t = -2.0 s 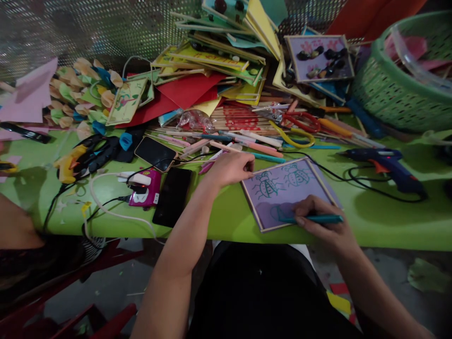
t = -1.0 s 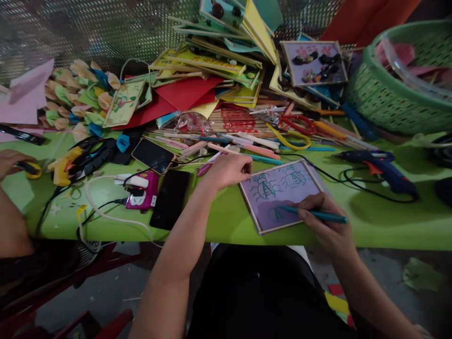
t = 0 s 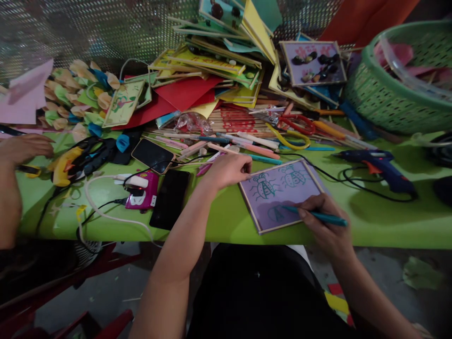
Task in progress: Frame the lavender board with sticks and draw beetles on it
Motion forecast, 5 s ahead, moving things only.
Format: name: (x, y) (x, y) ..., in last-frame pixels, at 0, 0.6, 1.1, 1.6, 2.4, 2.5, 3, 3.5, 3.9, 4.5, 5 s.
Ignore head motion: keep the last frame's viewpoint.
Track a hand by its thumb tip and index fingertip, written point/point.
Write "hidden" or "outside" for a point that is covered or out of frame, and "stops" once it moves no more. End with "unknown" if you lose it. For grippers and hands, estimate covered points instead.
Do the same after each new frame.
teal marker pen: (316, 216) (322, 221) (319, 223) (325, 214) (308, 216) (307, 216) (305, 217) (304, 216) (305, 215) (308, 214) (314, 217)
right hand: (297, 208)/(303, 212) (301, 213)/(309, 220) (299, 217)/(306, 223) (309, 210)/(311, 209) (290, 214)/(294, 212) (289, 213)/(293, 212) (287, 214)/(291, 213) (285, 213)/(290, 212) (285, 212)/(291, 211) (290, 210)/(295, 211) (294, 211)/(299, 213)

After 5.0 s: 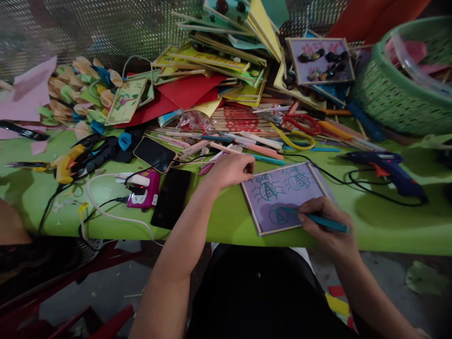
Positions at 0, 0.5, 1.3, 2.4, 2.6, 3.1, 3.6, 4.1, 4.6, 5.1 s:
teal marker pen: (319, 219) (315, 213) (308, 216) (302, 215) (301, 216) (306, 217) (314, 215) (312, 214) (312, 213) (316, 215)
right hand: (297, 213)/(302, 215) (300, 209)/(303, 206) (290, 213)/(294, 212) (284, 213)/(288, 212) (285, 215)/(289, 215) (289, 214)/(294, 215) (295, 208)/(300, 212) (290, 207)/(298, 212) (292, 206)/(301, 210) (297, 208)/(304, 213)

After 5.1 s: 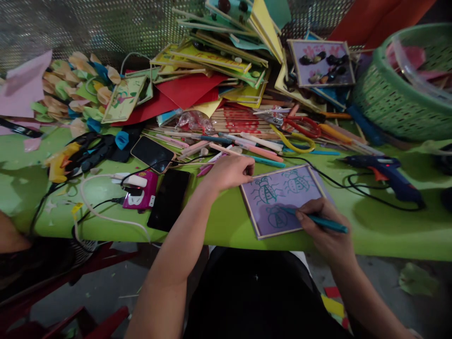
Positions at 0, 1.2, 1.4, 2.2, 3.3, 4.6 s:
teal marker pen: (316, 219) (312, 218) (314, 219) (318, 220) (301, 218) (302, 217)
right hand: (297, 212)/(303, 217) (294, 211)/(301, 215) (295, 211)/(301, 216) (298, 212)/(303, 215) (284, 216)/(290, 217) (284, 213)/(290, 214)

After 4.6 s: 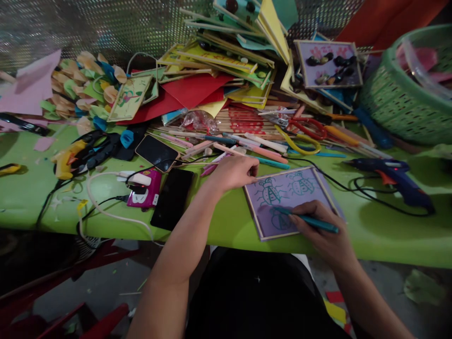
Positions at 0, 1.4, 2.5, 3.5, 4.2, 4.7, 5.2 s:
teal marker pen: (307, 219) (313, 219) (326, 219) (310, 225) (308, 226) (305, 225) (302, 225)
right hand: (289, 215)/(294, 216) (293, 212)/(299, 216) (307, 209)/(313, 214) (291, 218)/(300, 221) (288, 220)/(296, 222) (287, 220)/(295, 222) (283, 220)/(292, 222)

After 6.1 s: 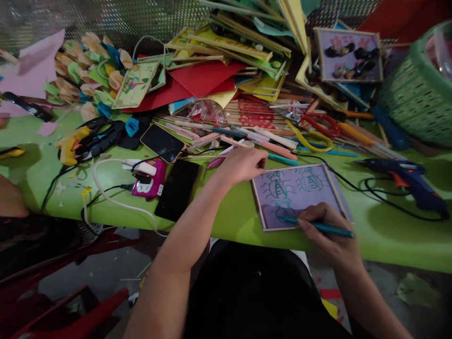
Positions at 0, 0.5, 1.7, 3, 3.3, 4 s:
teal marker pen: (317, 226) (313, 225) (320, 228) (318, 229) (341, 219) (336, 218)
right hand: (297, 219)/(304, 222) (292, 219)/(300, 222) (301, 221)/(308, 225) (298, 225)/(304, 226) (320, 215)/(327, 215) (312, 210)/(320, 214)

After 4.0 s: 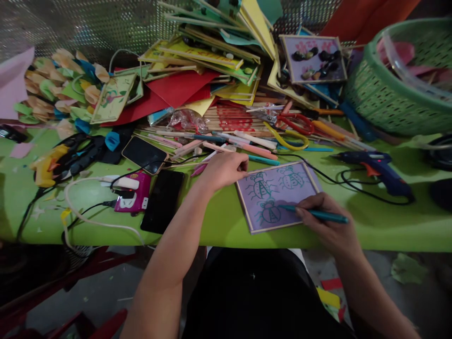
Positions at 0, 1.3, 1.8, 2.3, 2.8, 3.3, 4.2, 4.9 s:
teal marker pen: (316, 214) (317, 217) (322, 217) (323, 221) (318, 220) (329, 222) (337, 205) (351, 195)
right hand: (293, 208)/(303, 211) (298, 210)/(304, 215) (301, 209)/(308, 214) (302, 214)/(307, 219) (299, 214)/(305, 219) (306, 213)/(316, 221) (322, 199)/(324, 196) (346, 190)/(336, 184)

